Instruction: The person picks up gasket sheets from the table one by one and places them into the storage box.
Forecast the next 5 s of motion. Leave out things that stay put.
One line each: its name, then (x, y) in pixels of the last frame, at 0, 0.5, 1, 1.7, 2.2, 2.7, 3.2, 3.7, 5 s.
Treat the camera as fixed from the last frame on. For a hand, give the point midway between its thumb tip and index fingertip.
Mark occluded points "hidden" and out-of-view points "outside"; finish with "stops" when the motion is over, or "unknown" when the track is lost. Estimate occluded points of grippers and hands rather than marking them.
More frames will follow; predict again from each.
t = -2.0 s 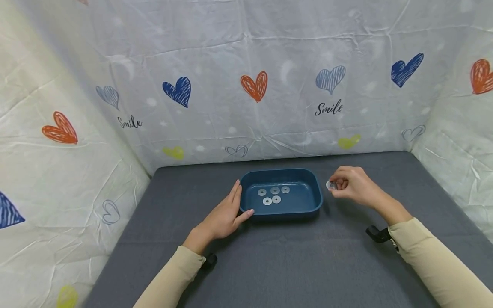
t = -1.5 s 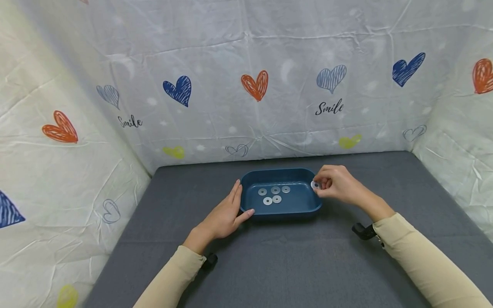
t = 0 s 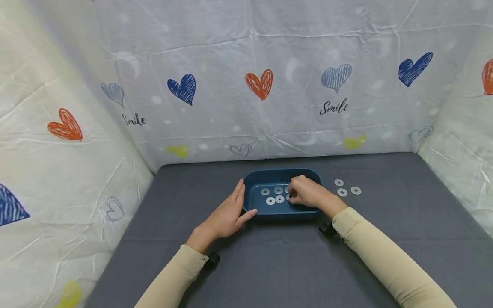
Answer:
right hand: (275, 198) (272, 197) (279, 195) (306, 195) (321, 195) (329, 193) (337, 191) stops

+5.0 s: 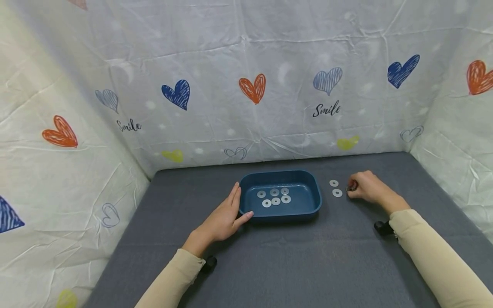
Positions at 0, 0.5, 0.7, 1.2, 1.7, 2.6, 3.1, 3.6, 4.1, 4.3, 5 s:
silver ring gasket: hidden (351, 187) (350, 186) (348, 186) (343, 185) (324, 186) (304, 191) (292, 198) (283, 205) stops
right hand: (331, 189) (331, 187) (331, 186) (328, 186) (324, 186) (305, 188) (287, 192) (272, 199) (264, 207) stops

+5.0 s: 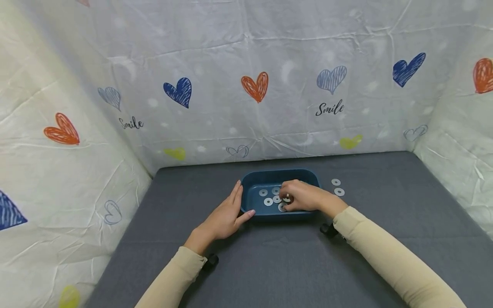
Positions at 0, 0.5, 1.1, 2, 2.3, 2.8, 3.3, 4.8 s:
right hand: (266, 203) (279, 200) (299, 196) (322, 192) stops

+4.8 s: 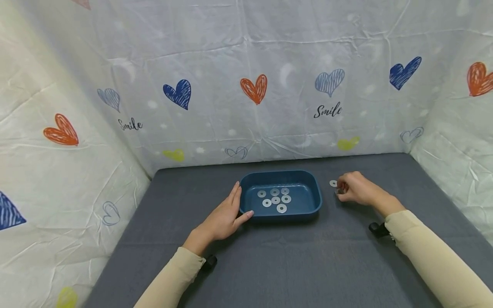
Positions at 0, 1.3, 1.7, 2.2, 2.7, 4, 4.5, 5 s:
silver ring gasket: (339, 191) (327, 188) (316, 188) (302, 188) (295, 190) stops
right hand: (320, 192) (309, 190) (299, 190) (284, 189) (279, 192) (286, 189) (299, 190) (308, 188)

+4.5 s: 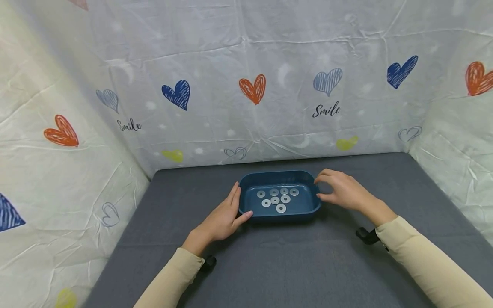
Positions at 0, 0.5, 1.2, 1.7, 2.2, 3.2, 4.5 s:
right hand: (299, 190) (307, 188) (314, 186) (315, 184) (313, 182) (314, 186) (317, 183)

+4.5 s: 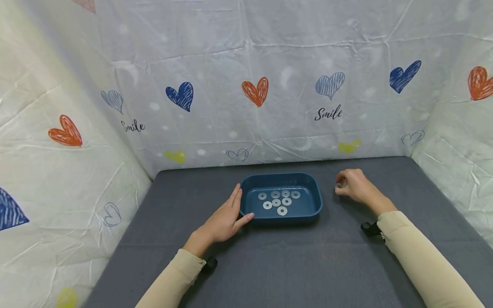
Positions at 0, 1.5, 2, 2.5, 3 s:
silver ring gasket: (338, 185) (323, 189) (312, 193) (303, 196) (297, 201)
right hand: (318, 185) (305, 190) (294, 194) (284, 197) (279, 201)

